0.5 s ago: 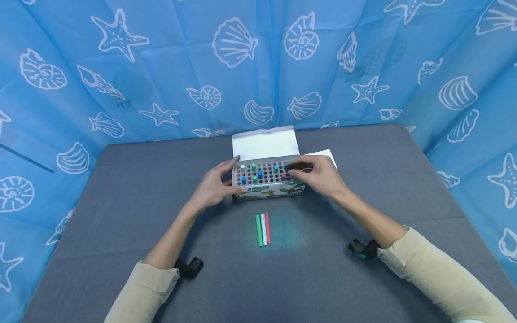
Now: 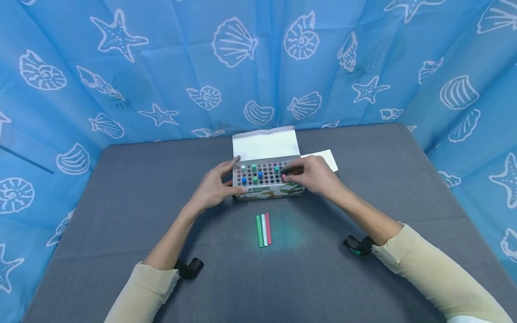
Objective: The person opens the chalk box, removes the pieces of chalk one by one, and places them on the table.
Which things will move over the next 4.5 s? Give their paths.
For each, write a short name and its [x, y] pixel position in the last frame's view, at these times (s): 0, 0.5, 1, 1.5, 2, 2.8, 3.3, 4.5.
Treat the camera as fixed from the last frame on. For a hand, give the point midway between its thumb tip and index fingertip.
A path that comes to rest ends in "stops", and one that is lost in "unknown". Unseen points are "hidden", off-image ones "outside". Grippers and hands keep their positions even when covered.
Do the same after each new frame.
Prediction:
red chalk stick: [284, 177] [283, 174] [282, 173] [282, 172] [283, 172] [282, 190] [278, 210] [273, 228]
right hand: [287, 176] [287, 175] [286, 171] [285, 167] [286, 164] [286, 173] [282, 194] [279, 210]

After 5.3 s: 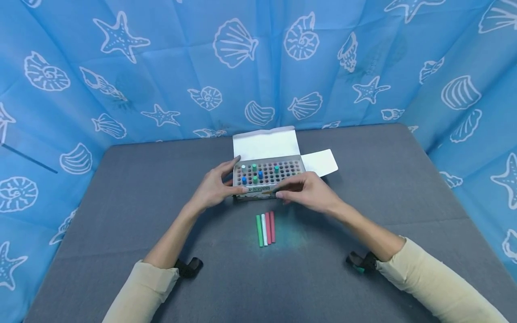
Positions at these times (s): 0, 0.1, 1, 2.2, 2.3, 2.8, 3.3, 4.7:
teal chalk stick: [277, 170] [277, 170] [277, 170] [278, 167] [278, 166] [279, 163] [283, 163] [279, 223]
right hand: [281, 193] [282, 190] [282, 165] [282, 168] [283, 167] [283, 159] [289, 154] [282, 209]

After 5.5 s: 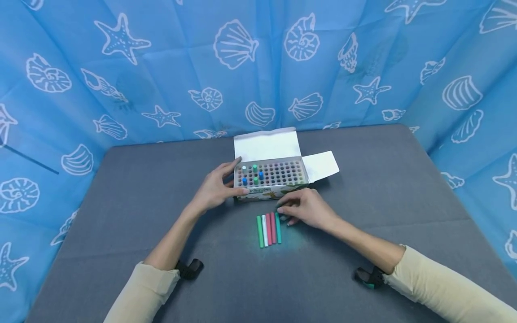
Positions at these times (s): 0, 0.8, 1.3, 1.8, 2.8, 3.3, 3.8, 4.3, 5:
blue chalk stick: [261, 175] [261, 175] [261, 175] [261, 175] [262, 172] [265, 168] [268, 164] [277, 173] [285, 194]
right hand: [283, 209] [278, 186] [274, 172] [267, 173] [268, 172] [270, 163] [272, 157] [280, 162] [288, 183]

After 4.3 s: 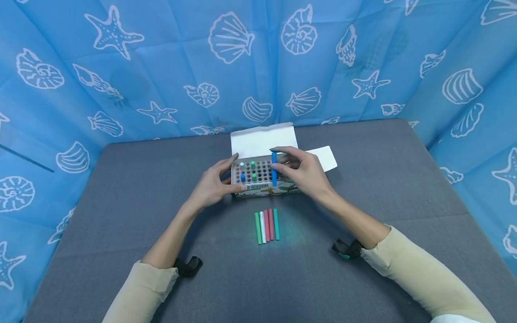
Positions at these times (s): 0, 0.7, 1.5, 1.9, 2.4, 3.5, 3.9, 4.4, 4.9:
blue chalk stick: [274, 170] [283, 191] [288, 212] [284, 219] [280, 224] stops
right hand: [277, 159] [286, 180] [288, 200] [286, 208] [288, 209] [276, 188] [271, 173] [265, 163] [260, 162]

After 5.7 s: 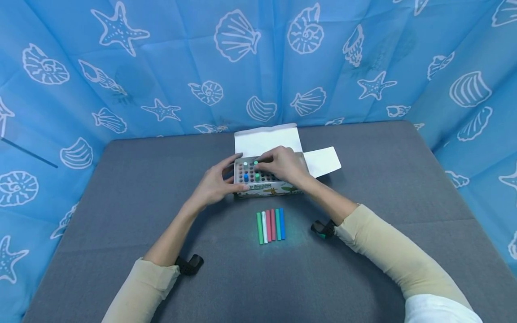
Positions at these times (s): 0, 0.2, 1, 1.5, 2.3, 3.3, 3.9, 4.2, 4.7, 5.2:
light green chalk stick: [256, 164] [256, 163] [258, 159] [265, 156] [279, 170] [289, 197] [289, 209] [290, 214] [289, 220] [287, 223]
right hand: [260, 164] [260, 162] [263, 155] [270, 148] [283, 157] [292, 184] [291, 197] [292, 201] [293, 206] [294, 206]

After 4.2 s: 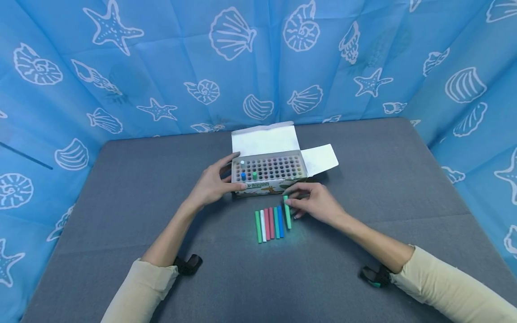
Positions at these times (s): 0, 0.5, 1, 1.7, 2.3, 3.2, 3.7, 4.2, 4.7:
right hand: [290, 199] [291, 204] [292, 204] [287, 192] [280, 176] [263, 168] [260, 173] stops

